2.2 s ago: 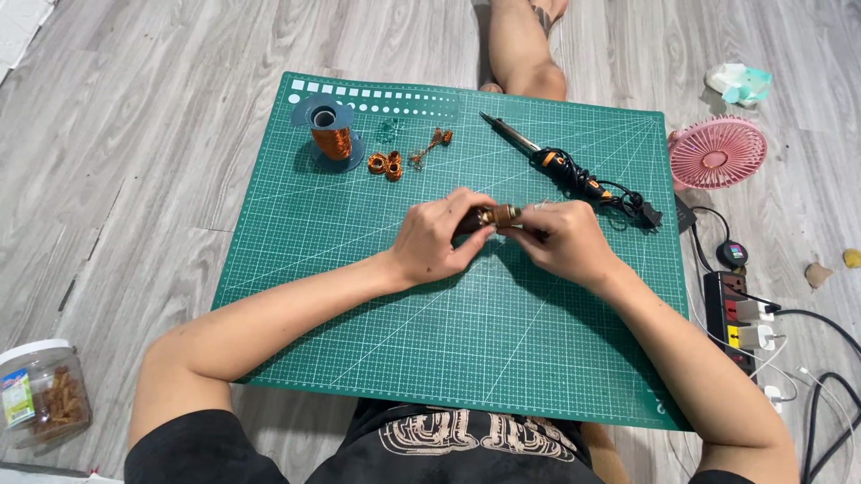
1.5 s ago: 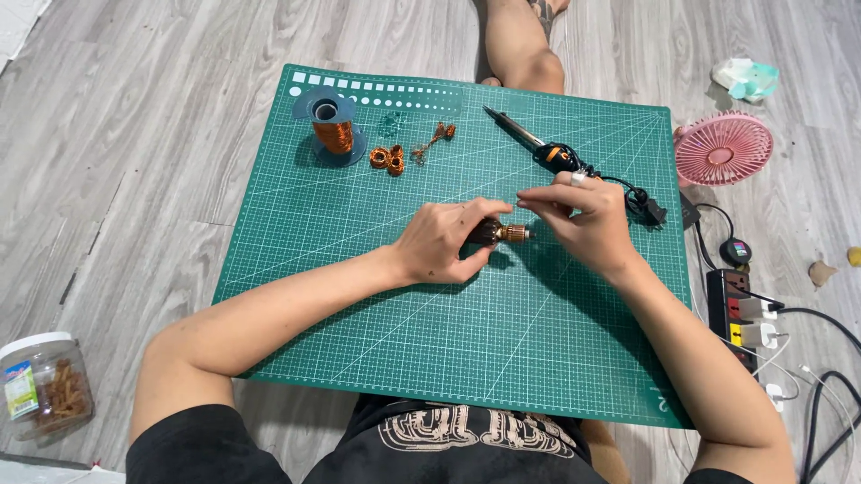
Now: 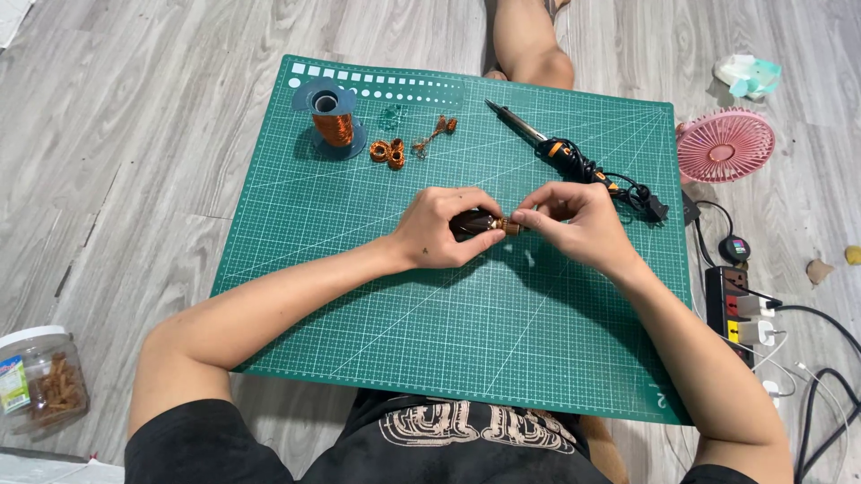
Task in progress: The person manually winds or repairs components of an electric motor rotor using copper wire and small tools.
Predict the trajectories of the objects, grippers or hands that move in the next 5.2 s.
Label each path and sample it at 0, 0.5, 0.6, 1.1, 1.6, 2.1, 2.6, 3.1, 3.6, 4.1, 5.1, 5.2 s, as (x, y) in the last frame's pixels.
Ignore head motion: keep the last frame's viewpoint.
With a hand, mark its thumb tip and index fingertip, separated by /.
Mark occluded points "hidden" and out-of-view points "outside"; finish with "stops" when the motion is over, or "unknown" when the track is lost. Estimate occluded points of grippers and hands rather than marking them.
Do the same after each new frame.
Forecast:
electric motor rotor: (474, 223) (475, 222) (472, 209) (470, 189) (475, 214) (497, 262) (496, 263) (500, 269) (498, 261) (498, 265) (484, 209) (484, 205)
small copper wire coil: hidden hidden hidden hidden hidden (493, 225) (492, 227) (497, 235) (492, 225) (482, 227) (481, 245) (475, 245)
left hand: (501, 237)/(498, 218) (487, 238)/(496, 207) (491, 222)/(501, 195) (490, 201)/(484, 169) (488, 219)/(488, 205) (514, 305)/(507, 291) (516, 311)/(509, 292) (509, 312)/(505, 299) (515, 303)/(508, 288) (513, 298)/(517, 283) (501, 217)/(501, 178) (504, 222)/(498, 175)
right hand: (522, 215)/(522, 215) (517, 212)/(512, 212) (517, 211)/(510, 210) (509, 224)/(508, 221) (506, 239)/(517, 234) (510, 228)/(514, 222) (515, 229)/(521, 219) (511, 236)/(507, 224) (521, 220)/(519, 211) (516, 225)/(515, 197) (522, 216)/(517, 213) (518, 222)/(516, 216)

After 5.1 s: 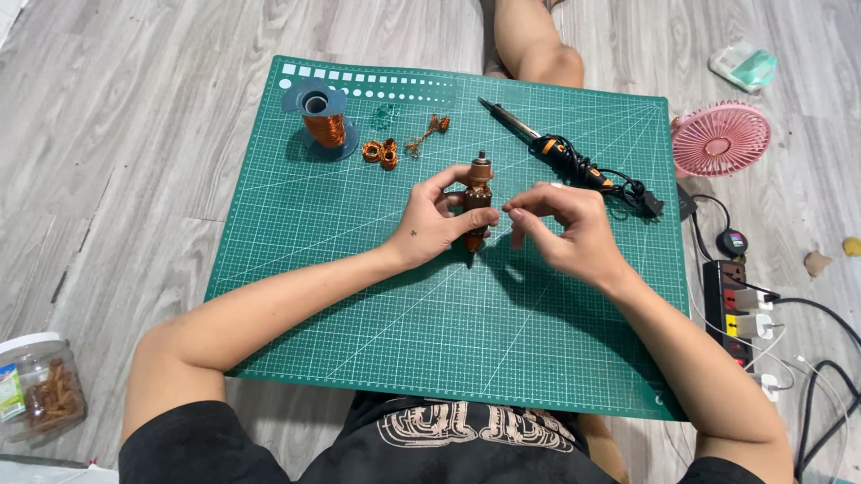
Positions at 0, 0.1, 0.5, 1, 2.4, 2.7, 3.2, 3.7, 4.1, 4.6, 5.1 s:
electric motor rotor: (476, 207) (476, 203) (462, 194) (458, 184) (465, 197) (443, 168) (442, 163) (442, 176) (457, 197) (465, 203) (480, 219)
small copper wire coil: (474, 243) (468, 244) (462, 232) (456, 218) (486, 236) (497, 228) (508, 222) (519, 215) (529, 209) hidden hidden
left hand: (493, 215)/(493, 176) (496, 220)/(490, 173) (485, 208)/(481, 165) (472, 182)/(473, 174) (474, 195)/(474, 177) (457, 166)/(450, 146) (464, 168)/(449, 146) (468, 189)/(453, 164) (481, 214)/(468, 181) (488, 222)/(477, 186) (495, 237)/(498, 203)
right hand: (514, 214)/(509, 211) (510, 220)/(508, 214) (501, 231)/(498, 220) (505, 224)/(508, 206) (493, 244)/(481, 245) (495, 240)/(488, 226) (541, 195)/(548, 206) (527, 191)/(559, 217) (536, 197)/(530, 181) (506, 216)/(499, 208) (517, 216)/(508, 205)

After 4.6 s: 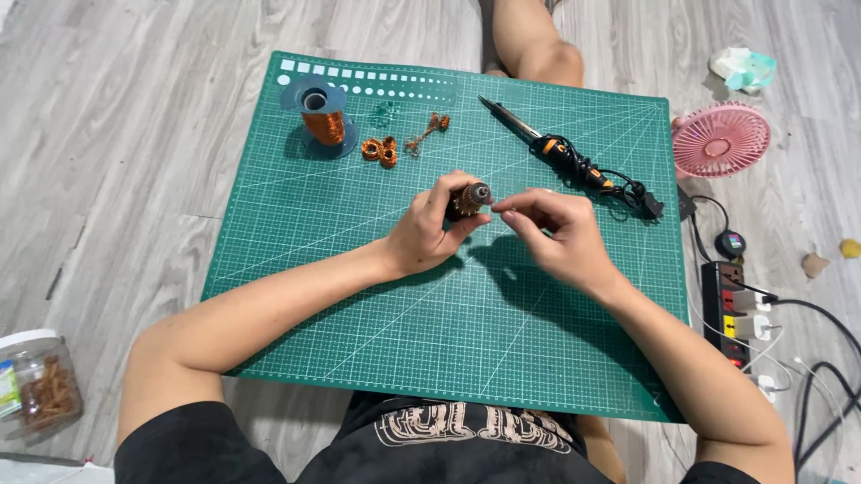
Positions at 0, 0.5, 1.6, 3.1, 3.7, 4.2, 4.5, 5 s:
electric motor rotor: (465, 203) (480, 219) (482, 228) (484, 235) (473, 201) (480, 213) (487, 232) (446, 173)
left hand: (489, 222)/(478, 186) (495, 237)/(498, 203) (484, 238)/(498, 208) (488, 246)/(504, 222) (487, 216)/(489, 183) (481, 225)/(495, 199) (488, 241)/(513, 214) (469, 182)/(459, 149)
right hand: (507, 217)/(500, 208) (518, 216)/(509, 205) (516, 209)/(517, 198) (518, 215)/(509, 204) (515, 197)/(511, 189) (511, 220)/(509, 212) (517, 194)/(524, 191) (525, 191)/(515, 168)

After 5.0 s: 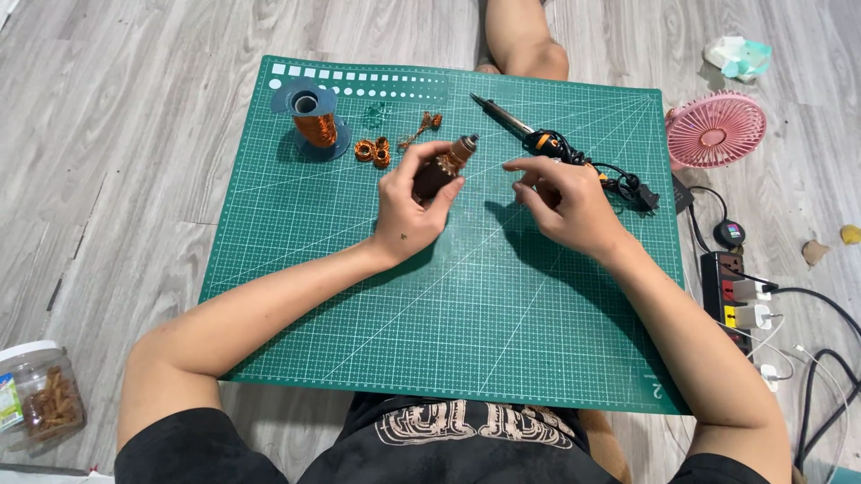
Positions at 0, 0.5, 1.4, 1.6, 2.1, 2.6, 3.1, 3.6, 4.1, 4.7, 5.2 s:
electric motor rotor: (439, 172) (417, 161) (475, 216) (478, 219) (469, 207) (459, 194) (477, 213) (479, 218) (464, 198) (474, 213) (479, 219)
left hand: (462, 180)/(450, 148) (439, 161)/(424, 134) (472, 219)/(486, 193) (474, 223)/(497, 194) (475, 214)/(484, 187) (462, 199)/(471, 169) (475, 220)/(485, 195) (478, 225)/(494, 202) (468, 205)/(479, 179) (473, 221)/(483, 193) (481, 226)/(494, 206)
right hand: (518, 188)/(507, 165) (538, 185)/(517, 172) (548, 200)/(544, 208) (545, 190)/(548, 197) (529, 181)/(527, 184) (491, 237)/(494, 234) (536, 176)/(527, 189) (536, 166)/(526, 171) (505, 232)/(493, 221) (508, 197)/(497, 196) (512, 191)/(505, 185)

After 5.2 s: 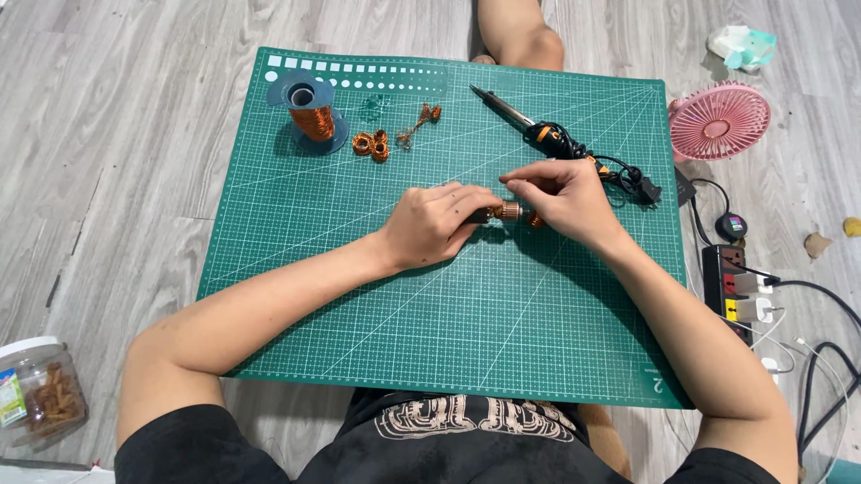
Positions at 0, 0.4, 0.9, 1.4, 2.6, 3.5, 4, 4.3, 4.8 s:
electric motor rotor: (480, 214) (464, 190) (475, 205) (476, 207) (457, 181) (449, 176) stops
small copper wire coil: (535, 219) (535, 219) (535, 219) (535, 219) (535, 219) (507, 210) (508, 206) (520, 203) hidden
left hand: (483, 220)/(496, 200) (471, 197)/(477, 170) (470, 214)/(485, 188) (473, 217)/(486, 189) (472, 192)/(468, 160) (467, 185)/(459, 153) stops
right hand: (514, 185)/(507, 179) (495, 213)/(491, 202) (503, 195)/(505, 186) (505, 193)/(507, 183) (485, 221)/(487, 190) (487, 227)/(476, 167) (505, 222)/(496, 142) (498, 216)/(484, 166) (500, 218)/(488, 208)

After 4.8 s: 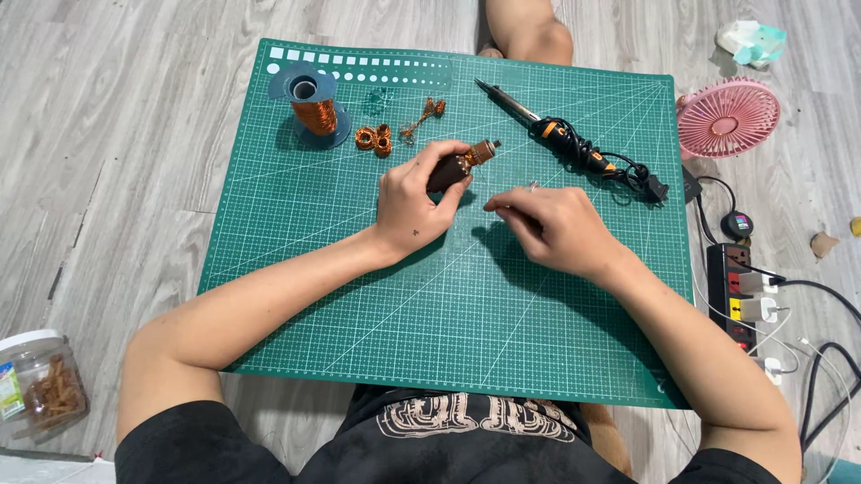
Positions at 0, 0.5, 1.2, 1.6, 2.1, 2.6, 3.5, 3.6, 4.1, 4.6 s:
electric motor rotor: (452, 169) (481, 206) (487, 214) (460, 178) (484, 210) (472, 189) (481, 215) (479, 214) (477, 202) (472, 192)
left hand: (468, 178)/(466, 148) (482, 209)/(493, 189) (482, 219)/(503, 201) (474, 186)/(473, 154) (479, 218)/(497, 193) (482, 199)/(487, 172) (485, 223)/(502, 197) (484, 221)/(499, 197) (473, 210)/(493, 184) (480, 204)/(490, 173)
right hand: (504, 214)/(491, 204) (530, 176)/(503, 183) (525, 171)/(508, 186) (510, 207)/(498, 198) (533, 172)/(516, 171) (530, 169)/(517, 163) (524, 170)/(524, 158) (521, 175)/(518, 160) (516, 207)/(502, 198) (508, 200)/(506, 191)

